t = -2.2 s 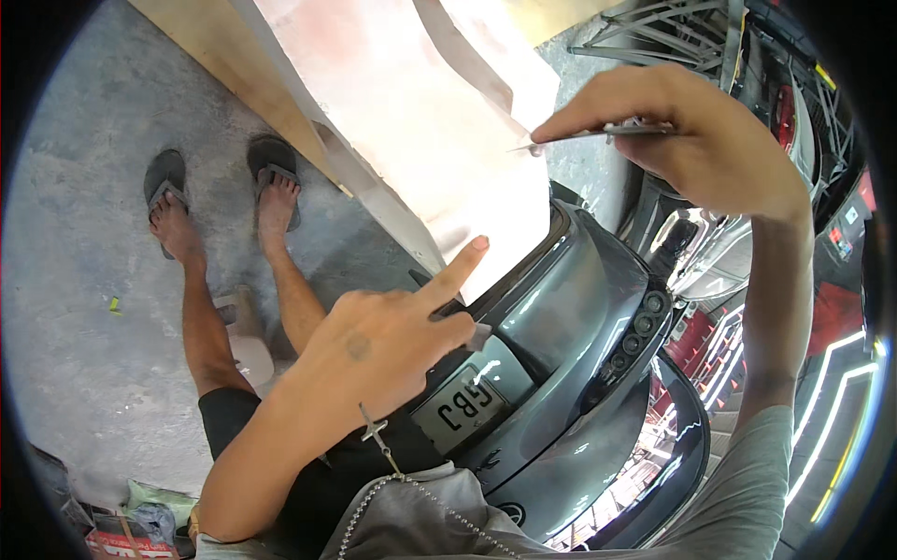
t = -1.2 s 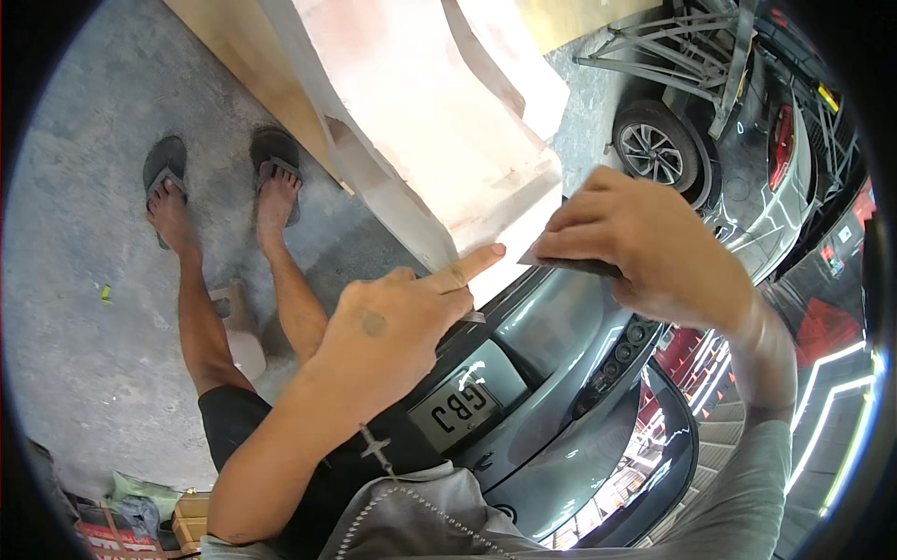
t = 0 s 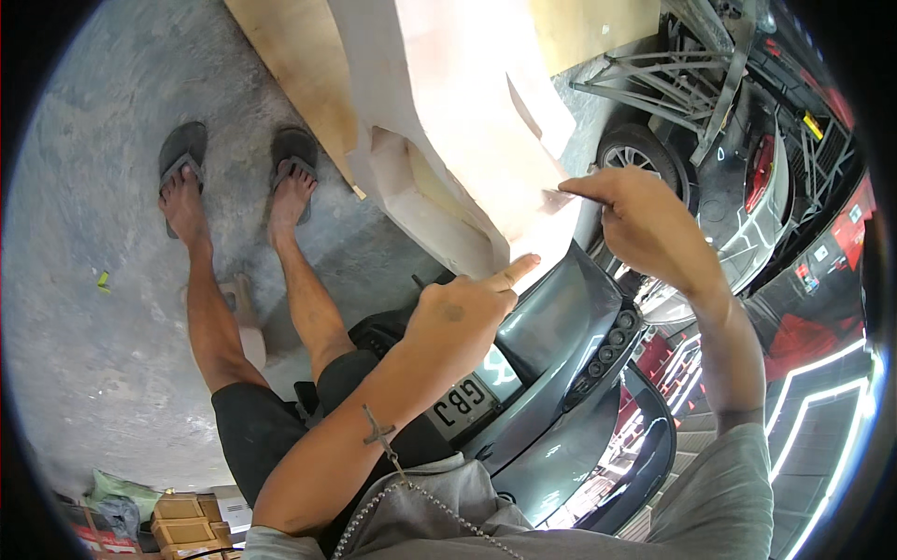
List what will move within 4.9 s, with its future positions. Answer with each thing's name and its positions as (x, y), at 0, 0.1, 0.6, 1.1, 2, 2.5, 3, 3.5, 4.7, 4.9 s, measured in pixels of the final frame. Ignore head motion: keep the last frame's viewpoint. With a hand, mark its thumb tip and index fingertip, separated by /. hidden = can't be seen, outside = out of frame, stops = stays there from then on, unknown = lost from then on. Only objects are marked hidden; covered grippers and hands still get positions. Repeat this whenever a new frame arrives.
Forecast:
metal putty spreader: (577, 193) (572, 201) (566, 202) (561, 203) (558, 228) (557, 242) (554, 205) hidden (556, 189) (537, 198)
metal plate with pink filler: hidden hidden hidden hidden hidden hidden hidden hidden (243, 388) (259, 379)
left hand: (482, 314)/(495, 312) (487, 312)/(498, 311) (496, 308)/(506, 303) (496, 313)/(510, 307) (495, 312)/(505, 305) (488, 311)/(494, 309) (500, 303)/(503, 303) (501, 321)/(516, 298) (236, 398)/(216, 362) (254, 386)/(235, 354)
right hand: (617, 212)/(575, 186) (605, 218)/(567, 194) (572, 285)/(522, 244) (608, 235)/(569, 196) (571, 294)/(528, 245) (572, 301)/(542, 248) (586, 235)/(555, 189) (536, 405)/(469, 359) (570, 190)/(554, 188) (547, 198)/(536, 209)

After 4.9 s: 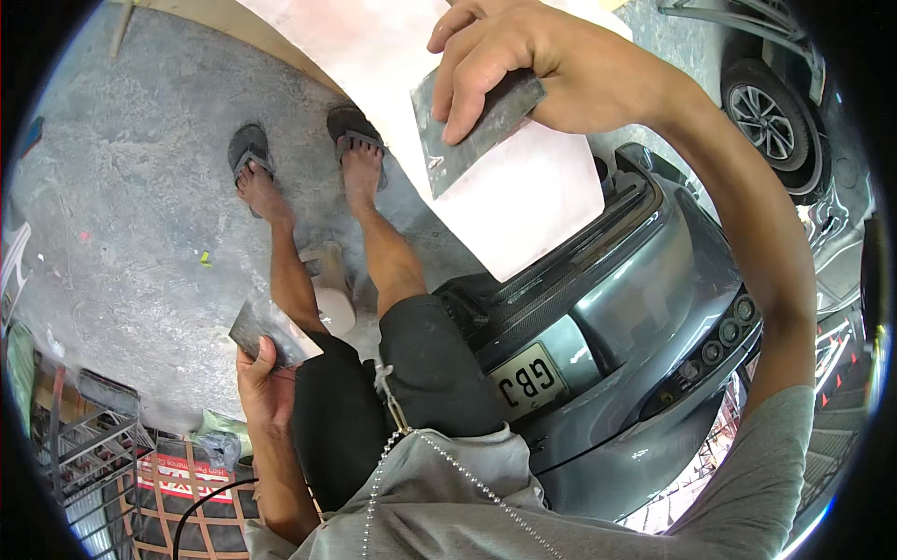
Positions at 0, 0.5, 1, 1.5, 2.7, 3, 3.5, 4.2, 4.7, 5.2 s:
metal putty spreader: (474, 123) (551, 105) (722, 96) (385, 248) (568, 176) (543, 356) (515, 290) (509, 126) (387, 224) (303, 305)
metal plate with pink filler: (273, 335) (284, 312) (262, 235) (215, 272) (434, 290) (352, 287) (305, 422) hidden hidden (235, 249)
left hand: (261, 340)/(260, 313) (276, 321)/(274, 299) (242, 254)/(243, 217) (228, 315)/(196, 265) (387, 302)/(413, 290) (352, 315)/(345, 282) (295, 419)/(306, 378) (484, 274)/(500, 270) (441, 334)/(454, 312) (230, 253)/(230, 236)
right hand: (507, 121)/(461, 139) (583, 107)/(554, 116) (735, 115)/(716, 89) (418, 340)/(348, 309) (580, 234)/(553, 206) (518, 406)/(524, 412) (519, 339)/(478, 331) (557, 161)/(544, 139) (255, 452)/(191, 404) (316, 328)/(310, 297)

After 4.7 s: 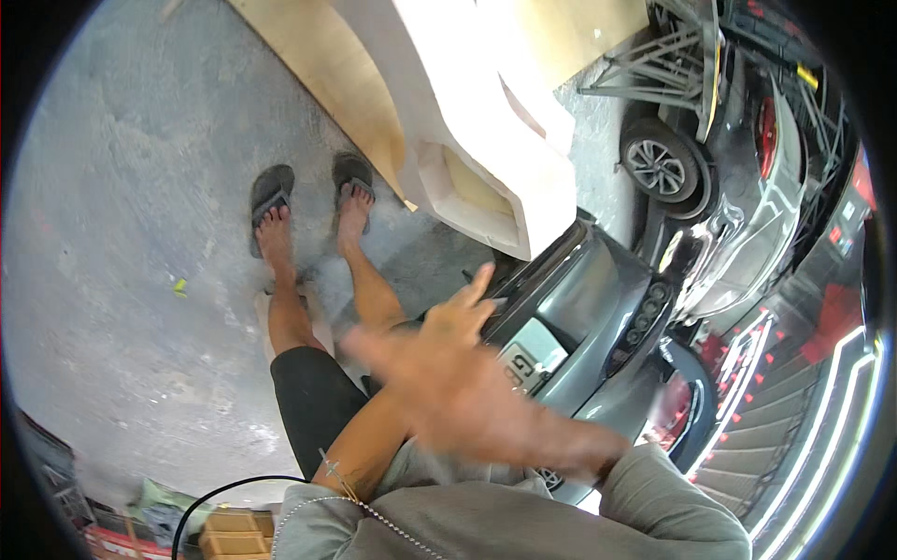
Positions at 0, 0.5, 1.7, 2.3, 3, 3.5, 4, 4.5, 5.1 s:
metal putty spreader: (481, 219) (411, 277) (386, 308) (408, 271) (405, 328) (441, 285) (443, 325) (541, 277) (528, 292)
metal plate with pink filler: hidden (266, 259) (418, 231) (377, 281) (374, 258) (422, 271) (413, 249) (482, 272) (488, 261)
left hand: (479, 315)/(487, 297) (267, 260)/(260, 246) (418, 234)/(405, 206) (384, 281)/(370, 271) (380, 252)/(370, 235) (421, 266)/(414, 252) (418, 258)/(403, 236) (463, 259)/(472, 262) (475, 249)/(475, 251)
right hand: (411, 387)/(365, 331) (414, 299)/(420, 269) (386, 323)/(377, 292) (397, 299)/(400, 257) (405, 348)/(396, 323) (425, 316)/(443, 293) (442, 357)/(437, 328) (541, 301)/(536, 265) (525, 313)/(520, 282)

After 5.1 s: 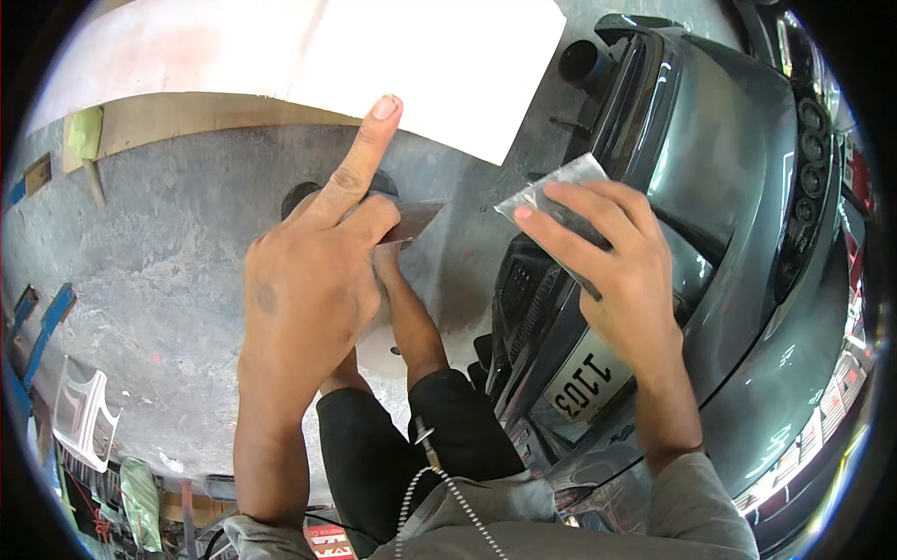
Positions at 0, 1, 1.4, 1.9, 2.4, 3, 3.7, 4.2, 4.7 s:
metal putty spreader: (563, 216) (577, 209) (595, 202) (553, 116) (533, 105) (568, 153) (619, 152) (518, 96) (520, 103)
metal plate with pink filler: (408, 221) (410, 226) (381, 236) (368, 256) (363, 270) (367, 272) (559, 79) (463, 206) (431, 216)
left hand: (353, 227)/(367, 225) (357, 248)/(384, 227) (349, 259)/(368, 238) (354, 279)/(370, 253) (340, 297)/(362, 274) (331, 297)/(355, 279) (566, 57)/(494, 20) (430, 226)/(430, 208) (407, 241)/(400, 227)
right hand: (580, 255)/(523, 213) (580, 258)/(547, 202) (590, 247)/(594, 176) (545, 168)/(565, 78) (498, 149)/(527, 72) (559, 208)/(571, 135) (582, 218)/(622, 163) (499, 143)/(505, 108) (507, 149)/(504, 126)

